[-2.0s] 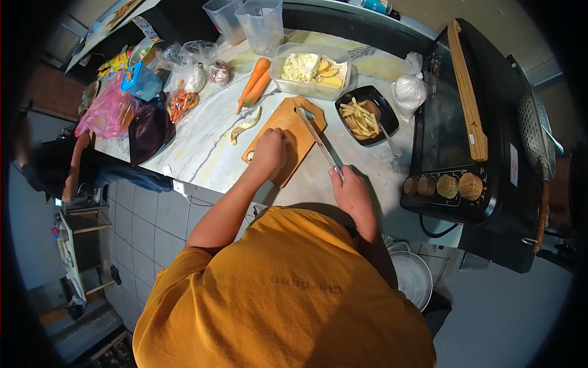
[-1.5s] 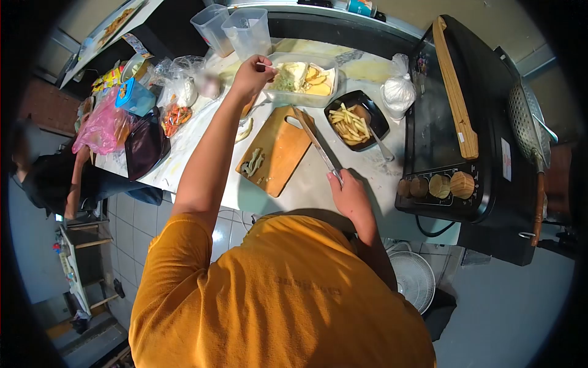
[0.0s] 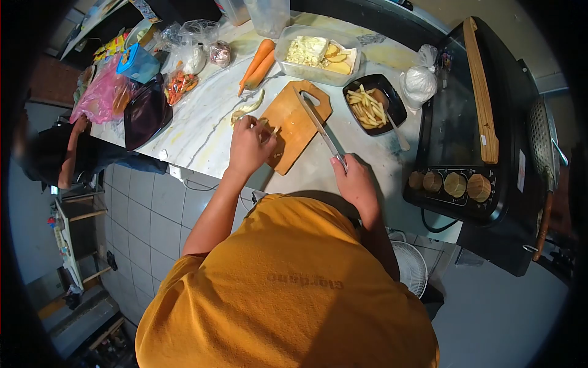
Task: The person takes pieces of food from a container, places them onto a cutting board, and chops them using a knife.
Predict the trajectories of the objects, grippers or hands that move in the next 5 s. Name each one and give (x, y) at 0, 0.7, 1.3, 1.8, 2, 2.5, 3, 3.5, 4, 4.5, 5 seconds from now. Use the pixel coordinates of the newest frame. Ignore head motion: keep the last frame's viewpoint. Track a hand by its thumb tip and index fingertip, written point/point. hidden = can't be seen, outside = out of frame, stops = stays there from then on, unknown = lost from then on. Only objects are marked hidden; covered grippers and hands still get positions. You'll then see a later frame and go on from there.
kitchen knife: (324, 134) (320, 133) (310, 130) (307, 124) (311, 125) (307, 126) (303, 127) (306, 125) (304, 127) stops
pale vegetable strip: (275, 132) (291, 121) (293, 121) (293, 121) (293, 121) (292, 122) (291, 122) stops
left hand: (272, 138)/(266, 134) (285, 133)/(280, 121) (293, 124)/(291, 120) (293, 123)/(291, 119) (293, 124)/(291, 118) (290, 127)/(288, 120) (289, 126)/(289, 122) (290, 127)/(289, 122) (285, 128)/(283, 119) stops
right hand: (334, 159)/(341, 165) (330, 160)/(338, 166) (327, 157)/(335, 166) (321, 151)/(330, 158) (323, 153)/(333, 161) unknown

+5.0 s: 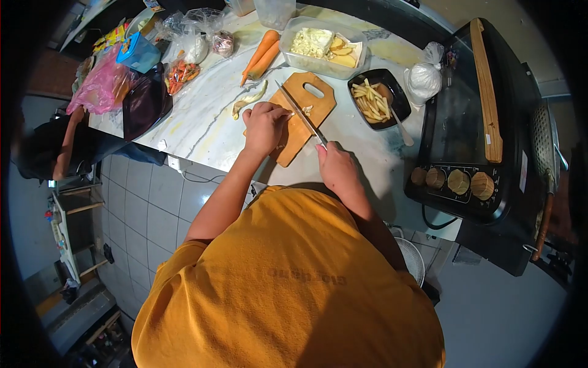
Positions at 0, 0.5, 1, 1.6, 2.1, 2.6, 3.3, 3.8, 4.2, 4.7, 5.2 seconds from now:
kitchen knife: (305, 119) (305, 120) (303, 121) (307, 120) (301, 123) (306, 122) (317, 119) (326, 116) (329, 114) (334, 115) (335, 113)
chopped pale vegetable bits: (308, 109) (308, 109) (308, 109) (308, 109) (308, 109) (308, 109) (302, 112) (306, 111) (308, 112) (304, 82) (301, 52)
left hand: (286, 118)/(287, 115) (288, 119)/(286, 112) (286, 117)/(289, 115) (287, 120)/(288, 116) (285, 119)/(286, 116) (285, 118)/(283, 115) (288, 120)/(291, 108) (315, 119)/(300, 104) (310, 112)/(303, 108) (298, 105)/(294, 103) (302, 46)/(301, 47)
right hand: (319, 146)/(329, 153) (321, 150)/(330, 158) (318, 148)/(328, 156) (322, 149)/(331, 157) (316, 151)/(326, 158) (319, 151)/(330, 157) (331, 146)/(339, 154) (338, 146)/(344, 155) (340, 144)/(346, 154) (345, 146)/(350, 157) (348, 145)/(352, 153)

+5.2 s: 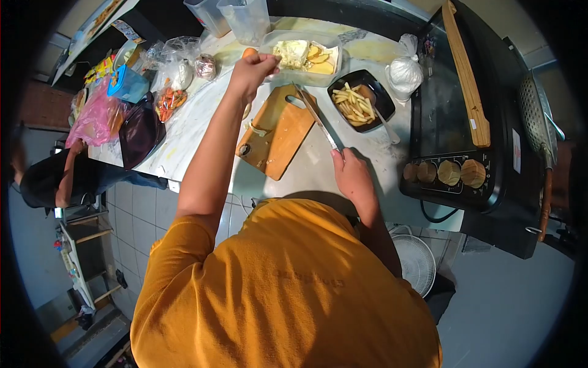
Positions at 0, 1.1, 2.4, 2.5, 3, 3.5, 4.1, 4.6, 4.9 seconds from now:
kitchen knife: (318, 121) (311, 129) (291, 136) (291, 135) (290, 132) (295, 131) (288, 133) stops
pale vegetable strip: (257, 131) (256, 131) (273, 130) (273, 129) (273, 131) (270, 133) (273, 131) stops
left hand: (277, 61)/(277, 61) (252, 131)/(255, 124) (276, 132)/(274, 129) stops
right hand: (334, 151)/(340, 159) (326, 154)/(335, 163) (308, 162)/(319, 167) (307, 162)/(318, 167) (307, 159)/(318, 164) stops

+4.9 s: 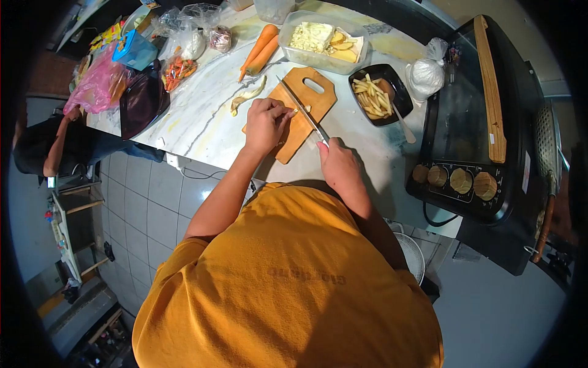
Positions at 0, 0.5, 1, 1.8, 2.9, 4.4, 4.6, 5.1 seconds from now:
pale vegetable strip: (294, 111) (291, 113) (290, 111) (288, 113) (288, 112) (287, 111) (285, 112) (282, 116)

